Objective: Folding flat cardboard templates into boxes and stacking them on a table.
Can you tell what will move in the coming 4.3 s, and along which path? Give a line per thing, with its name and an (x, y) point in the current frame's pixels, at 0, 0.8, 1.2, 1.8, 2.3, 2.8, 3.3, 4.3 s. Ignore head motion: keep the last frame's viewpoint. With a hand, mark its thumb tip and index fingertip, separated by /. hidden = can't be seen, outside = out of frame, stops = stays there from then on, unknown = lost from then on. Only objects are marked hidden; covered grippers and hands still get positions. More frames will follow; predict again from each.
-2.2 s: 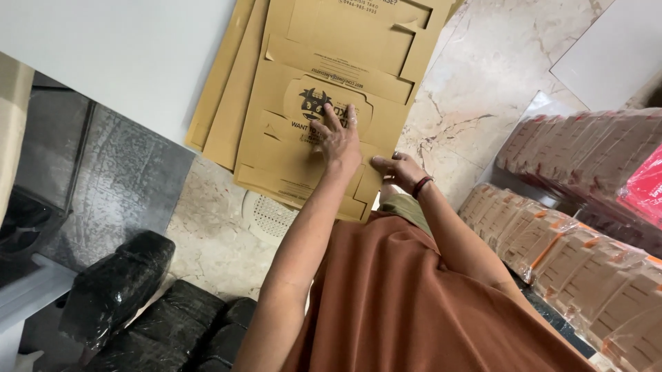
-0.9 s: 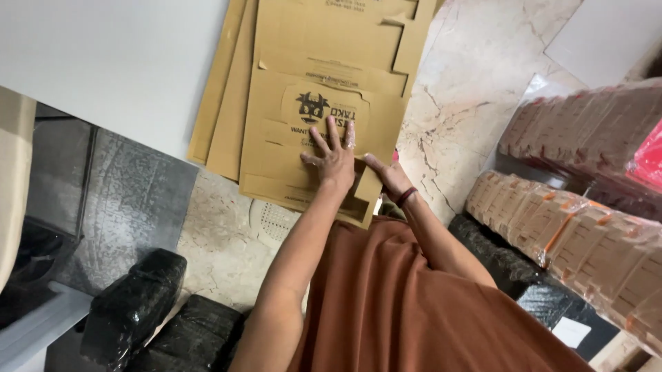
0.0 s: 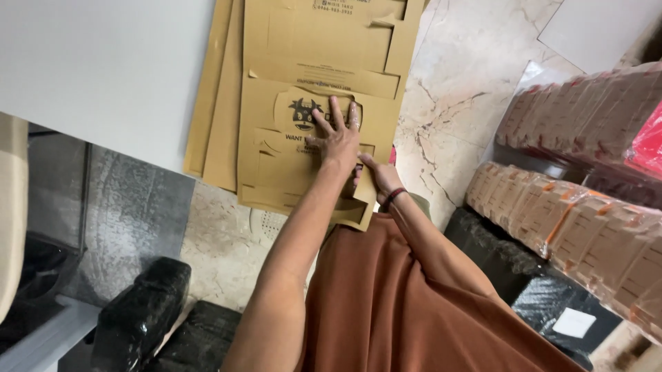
left hand: (358, 155)/(352, 108) (359, 160)/(352, 110) (358, 157)/(352, 109) (365, 152)/(350, 108) (362, 151)/(352, 107) (364, 149)/(348, 105) (342, 145)/(352, 119) (321, 160)/(353, 126)
right hand: (354, 154)/(359, 157) (359, 155)/(358, 164) (362, 156)/(358, 165) (362, 150)/(367, 155) (364, 152)/(370, 157) (369, 149)/(374, 153) (362, 149)/(371, 157) (371, 156)/(377, 159)

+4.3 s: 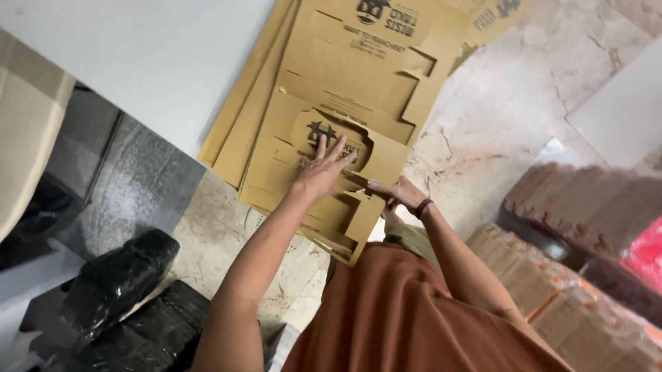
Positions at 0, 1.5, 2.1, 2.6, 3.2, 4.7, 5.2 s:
die-cut printed cardboard sheets: (346, 114) (409, 133) (446, 172) (438, 109) (313, 136) (329, 120) (319, 109)
left hand: (320, 178)/(358, 155) (368, 140)/(360, 137) (395, 230)/(372, 237) (410, 242)/(411, 220) (357, 179)/(380, 171) (372, 141)/(369, 135) (384, 93)/(368, 78)
right hand: (366, 187)/(373, 191) (483, 150)/(478, 149) (544, 202)/(534, 188) unknown

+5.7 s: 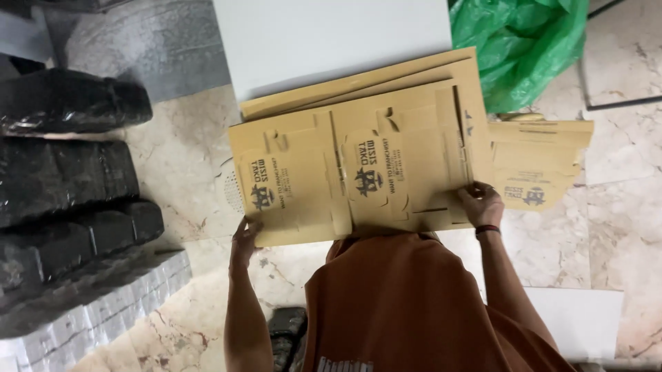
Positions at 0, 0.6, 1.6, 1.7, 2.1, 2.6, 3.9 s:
left hand: (261, 220)/(249, 213) (259, 231)/(254, 221) (420, 187)/(450, 154) (420, 187)/(448, 155) (420, 184)/(441, 160) (425, 189)/(447, 153) (453, 195)/(447, 148)
right hand: (459, 190)/(473, 183) (475, 185)/(482, 183) (456, 148)/(466, 148) (455, 145)/(466, 146) (463, 146)/(467, 152) (458, 163)/(473, 163) (468, 211)/(475, 210)

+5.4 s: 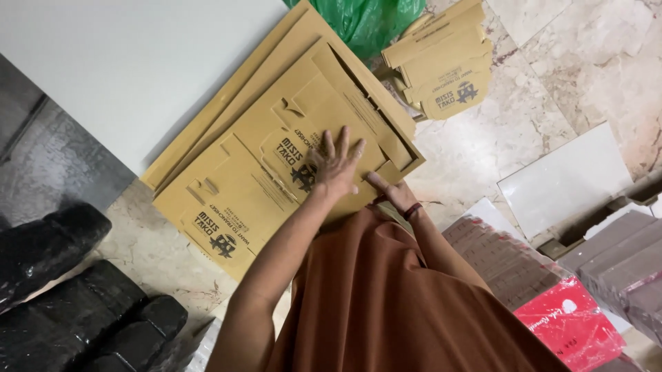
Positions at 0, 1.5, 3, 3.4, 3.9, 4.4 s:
die-cut printed cardboard sheets: (284, 165) (289, 156) (290, 157) (300, 159) (294, 166) (298, 158)
left hand: (351, 187)/(361, 138) (328, 170)/(362, 162) (322, 173)/(348, 145) (330, 187)/(347, 146) (311, 177)/(335, 149) (307, 188)/(331, 140)
right hand: (359, 173)/(369, 171) (350, 180)/(356, 184) (340, 193)/(347, 188) (324, 202)/(332, 195) (352, 198)/(354, 207) (303, 221)/(308, 230)

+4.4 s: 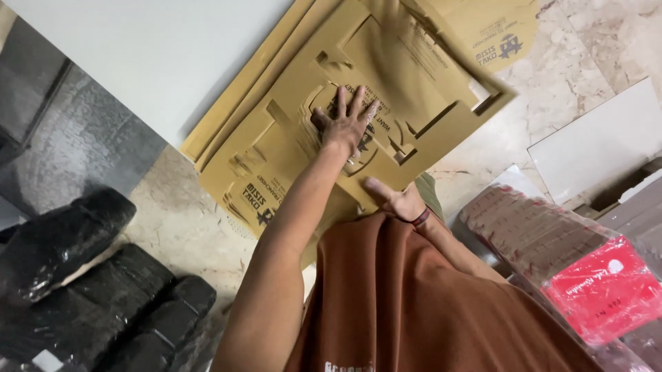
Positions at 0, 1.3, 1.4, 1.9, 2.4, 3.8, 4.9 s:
die-cut printed cardboard sheets: (341, 134) (322, 152) stops
bundle of cardboard box blanks: hidden (436, 73) (421, 83) (419, 67) (400, 76) (570, 28) (484, 15)
left hand: (352, 165)/(376, 113) (455, 77)/(430, 75) (441, 80)/(421, 76) (446, 87)/(425, 73) (430, 96)/(433, 112) (511, 72)/(495, 63) (474, 37)/(440, 48)
right hand: (363, 193)/(366, 203) (476, 136)/(469, 109) (504, 100)/(486, 93) (450, 79)/(443, 101) (427, 109)/(442, 99) outside (510, 4)/outside

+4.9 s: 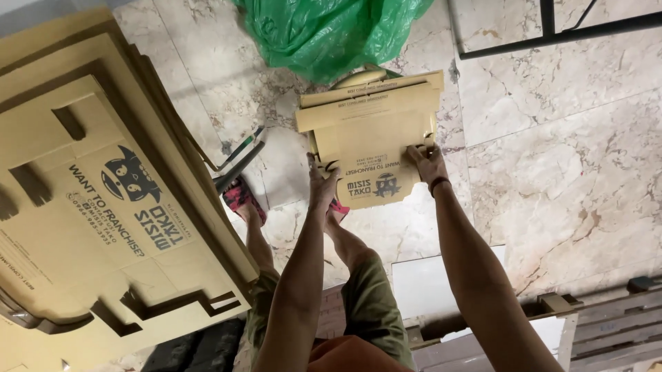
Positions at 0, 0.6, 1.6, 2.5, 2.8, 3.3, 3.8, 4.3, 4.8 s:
die-cut printed cardboard sheets: (83, 227) (83, 227) (79, 229) (80, 240) (79, 236) (105, 238) (80, 249) (72, 259) (65, 255)
bundle of cardboard box blanks: (374, 145) (390, 162) (390, 162) (390, 162) (390, 162) hidden hidden hidden hidden
left hand: (347, 168)/(315, 154) (296, 307)/(291, 291) outside (31, 326)/outside outside outside (68, 349)/(40, 293) outside/(11, 325) outside/(4, 322)
right hand: (405, 147)/(427, 147) (406, 261)/(419, 244) (77, 344)/(98, 318) (35, 369)/(67, 369) (36, 358)/(78, 331) (78, 351)/(101, 328) outside outside/(19, 371) outside/(13, 365)

